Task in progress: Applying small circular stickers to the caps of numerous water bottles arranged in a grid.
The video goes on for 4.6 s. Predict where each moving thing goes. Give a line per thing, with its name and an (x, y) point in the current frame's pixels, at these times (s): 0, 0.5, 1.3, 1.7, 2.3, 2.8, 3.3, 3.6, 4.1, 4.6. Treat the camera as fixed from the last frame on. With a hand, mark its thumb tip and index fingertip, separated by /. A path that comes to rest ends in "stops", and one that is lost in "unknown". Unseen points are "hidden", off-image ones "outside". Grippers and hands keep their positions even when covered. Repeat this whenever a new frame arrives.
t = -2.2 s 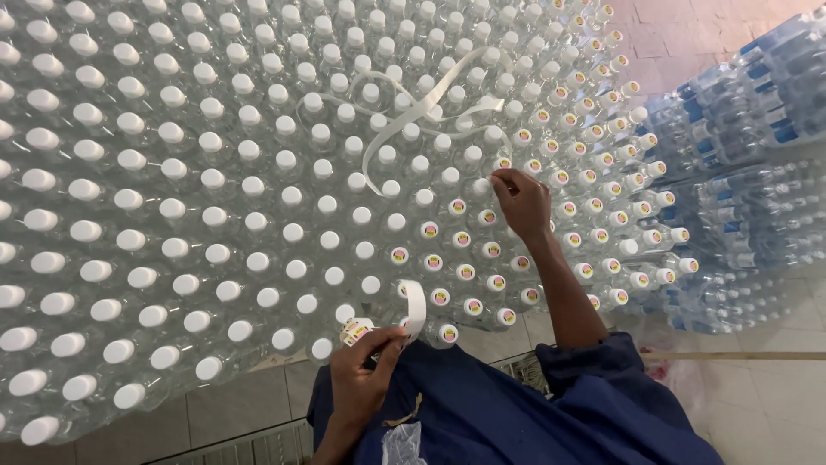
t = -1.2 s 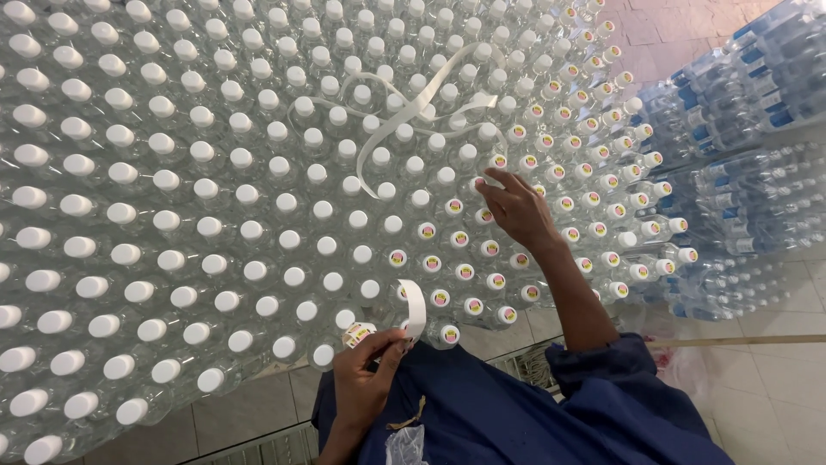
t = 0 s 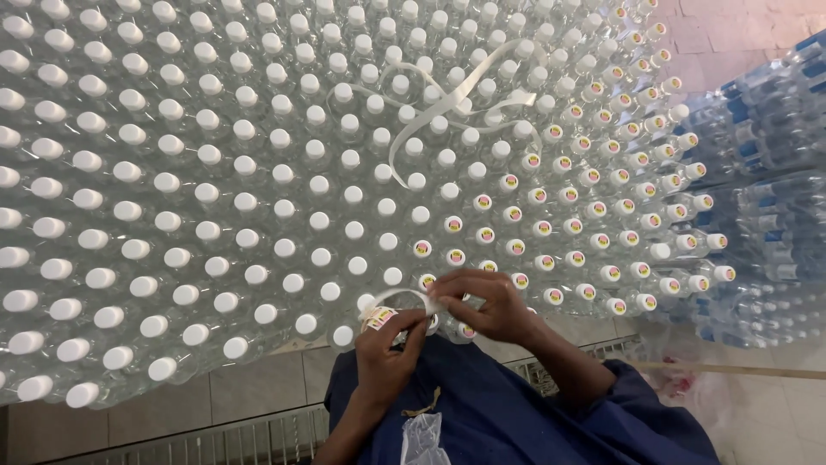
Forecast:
white backing strip of round stickers: (408, 310) (399, 316) (400, 311) (400, 311) (391, 300) (388, 308) (389, 309) (385, 308) stops
round pink and yellow sticker: (431, 298) (484, 162) (474, 171) stops
round pink and yellow sticker: hidden hidden hidden hidden (411, 306) (412, 305) (452, 183) (449, 185) stops
left hand: (424, 322)/(425, 318) (415, 331)/(415, 321) (414, 327)/(413, 316) (414, 327)/(414, 317) (413, 318)/(415, 309) (416, 316)/(416, 312) (410, 323)/(412, 319) (404, 322)/(406, 316) stops
right hand: (444, 293)/(435, 288) (487, 163)/(484, 161) (478, 179)/(475, 172) (493, 176)/(491, 176) (414, 315)/(412, 303) (421, 306)/(416, 305) (458, 185)/(456, 184) (454, 187)/(452, 184) (450, 200)/(444, 191) (465, 197)/(461, 193)

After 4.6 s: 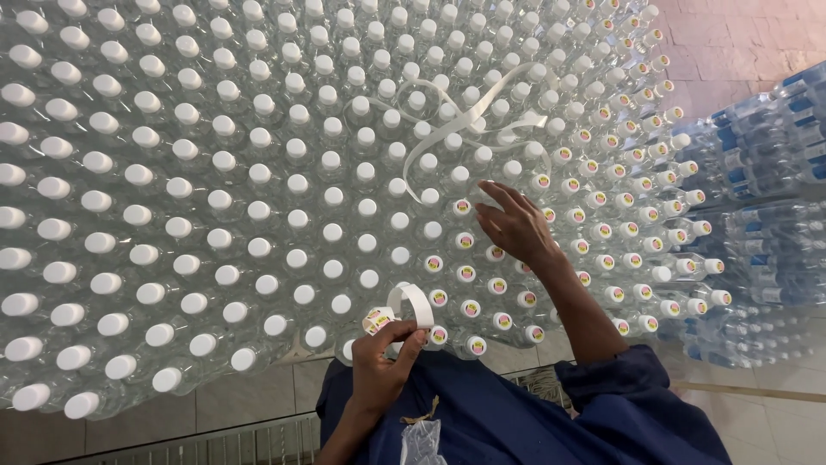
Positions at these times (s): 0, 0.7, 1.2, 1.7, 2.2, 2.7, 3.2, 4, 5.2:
white backing strip of round stickers: (401, 319) (399, 312) (398, 324) (394, 317) (395, 314) (393, 315) (389, 306) (399, 324) (403, 339)
round pink and yellow sticker: hidden (424, 319) (441, 221) (435, 224) stops
round pink and yellow sticker: hidden hidden hidden hidden hidden hidden (409, 311) (423, 242) (400, 254)
left hand: (422, 334)/(421, 327) (425, 326)/(424, 321) (417, 337)/(416, 328) (413, 332)/(414, 321) (414, 329)/(414, 318) (413, 330)/(413, 317) (412, 324)/(412, 317) (419, 339)/(419, 334) (425, 359)/(426, 351)
right hand: (480, 213)/(476, 208) (429, 327)/(425, 316) (445, 222)/(444, 223) (438, 225)/(439, 224) (433, 238)/(434, 229) (452, 232)/(445, 226) (413, 322)/(410, 309) (425, 250)/(422, 250) (405, 255)/(402, 253)

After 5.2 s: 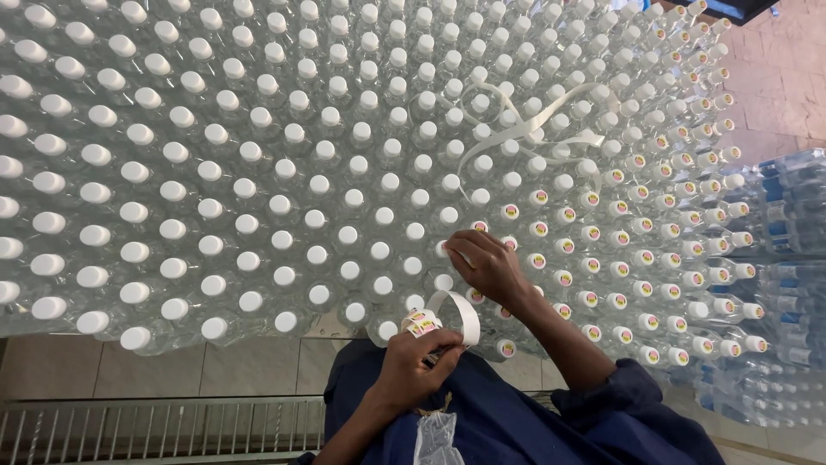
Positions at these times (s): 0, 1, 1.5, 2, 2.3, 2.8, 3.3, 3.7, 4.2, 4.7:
white backing strip of round stickers: (441, 327) (421, 301) (425, 318) (429, 326) (428, 323) (428, 321) (429, 319) (427, 313) (426, 305) (420, 312)
round pink and yellow sticker: hidden (442, 314) (452, 263) (454, 207) (454, 206) (452, 209) (447, 215) stops
left hand: (461, 349)/(462, 342) (442, 327)/(443, 319) (443, 334)/(444, 325) (448, 345)/(450, 337) (447, 342)/(447, 334) (447, 339)/(447, 331) (447, 338)/(447, 330) (442, 329)/(441, 322) (436, 324)/(442, 315) (439, 328)/(441, 325)
right hand: (450, 249)/(447, 246) (444, 319)/(443, 309) (457, 267)/(453, 264) (458, 209)/(457, 209) (458, 206)/(457, 207) (457, 209)/(456, 210) (451, 221)/(449, 215) (471, 225)/(468, 217) (442, 321)/(444, 305) (447, 331)/(443, 318)

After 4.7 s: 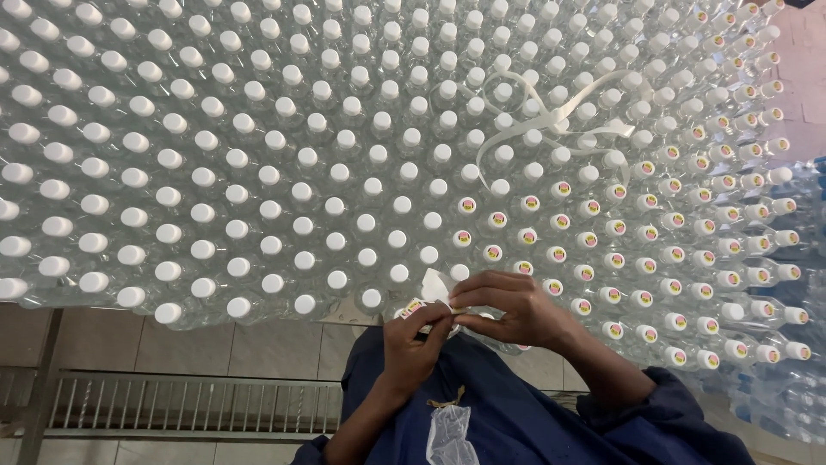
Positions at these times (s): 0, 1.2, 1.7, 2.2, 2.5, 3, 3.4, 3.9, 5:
white backing strip of round stickers: (432, 300) (446, 328) (444, 327) (423, 310) (411, 301) (404, 301) (448, 348) stops
round pink and yellow sticker: (454, 310) (428, 218) stops
round pink and yellow sticker: hidden hidden hidden hidden (422, 309) (423, 287) (396, 235) (396, 243) (395, 242)
left hand: (451, 316)/(453, 313) (461, 352)/(462, 345) (461, 350)/(460, 343) (421, 307)/(425, 307) (430, 319)/(429, 310) (425, 315)/(427, 312) (464, 379)/(470, 375) stops
right hand: (457, 319)/(454, 305) (431, 219)/(431, 219) (446, 236)/(436, 226) (429, 303)/(427, 287) (428, 315)/(423, 302) (429, 283)/(422, 280) (399, 234)/(401, 235) (399, 244)/(400, 241) (401, 241)/(399, 239)

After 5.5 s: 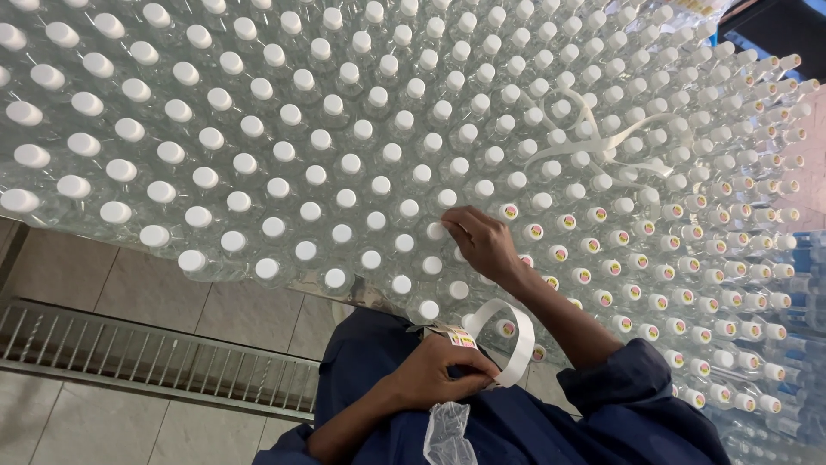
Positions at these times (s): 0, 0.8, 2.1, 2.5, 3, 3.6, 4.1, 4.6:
white backing strip of round stickers: (478, 349) (479, 348) (450, 310) (434, 295) (431, 298) (467, 366) (463, 361) (464, 358)
round pink and yellow sticker: hidden hidden hidden (467, 309) (465, 312) (455, 191) (450, 188) (445, 194)
left hand: (490, 380)/(498, 374) (491, 381)/(499, 374) (451, 304)/(450, 307) (457, 312)/(458, 304) (458, 315)/(456, 311) (487, 403)/(490, 400) (482, 399)/(485, 397) (482, 395)/(486, 394)
right hand: (449, 223)/(445, 221) (443, 227)/(440, 226) (472, 265)/(466, 252) (465, 316)/(459, 296) (466, 314)/(459, 305) (458, 192)/(458, 195) (456, 188)/(454, 189) (450, 197)/(450, 195)

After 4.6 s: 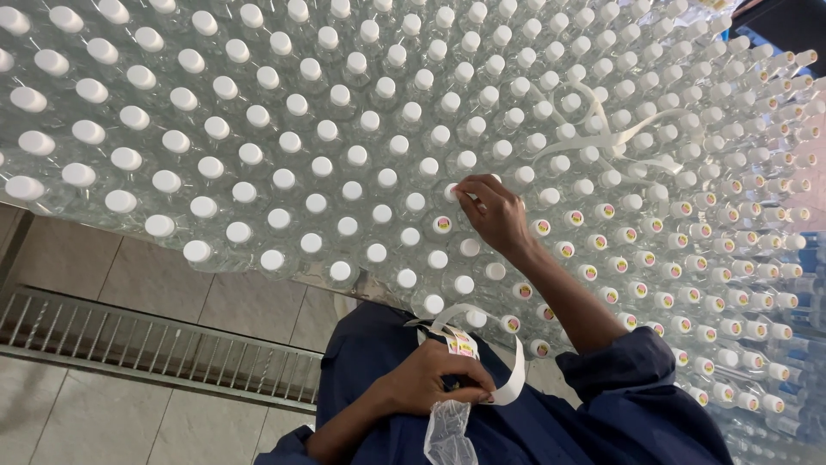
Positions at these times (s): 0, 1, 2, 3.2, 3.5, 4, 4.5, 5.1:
white backing strip of round stickers: (472, 357) (434, 304) (444, 335) (451, 359) (448, 357) (414, 308) (386, 292) (443, 359)
round pink and yellow sticker: hidden hidden (440, 202) (409, 202) (417, 204) (417, 204) (417, 204) hidden
round pink and yellow sticker: hidden hidden hidden hidden hidden hidden (408, 304) (391, 205)
left hand: (491, 394)/(495, 393) (434, 297)/(432, 299) (467, 363)/(467, 359) (469, 396)/(478, 390) (469, 393)/(473, 386) (417, 297)/(415, 301) (411, 304)/(407, 304) (460, 404)/(468, 393)
right hand: (459, 194)/(459, 192) (445, 295)/(441, 280) (442, 207)/(441, 206) (420, 208)/(415, 201) (433, 220)/(425, 202) (426, 299)/(423, 283) (418, 302)/(406, 299) (397, 205)/(396, 204)

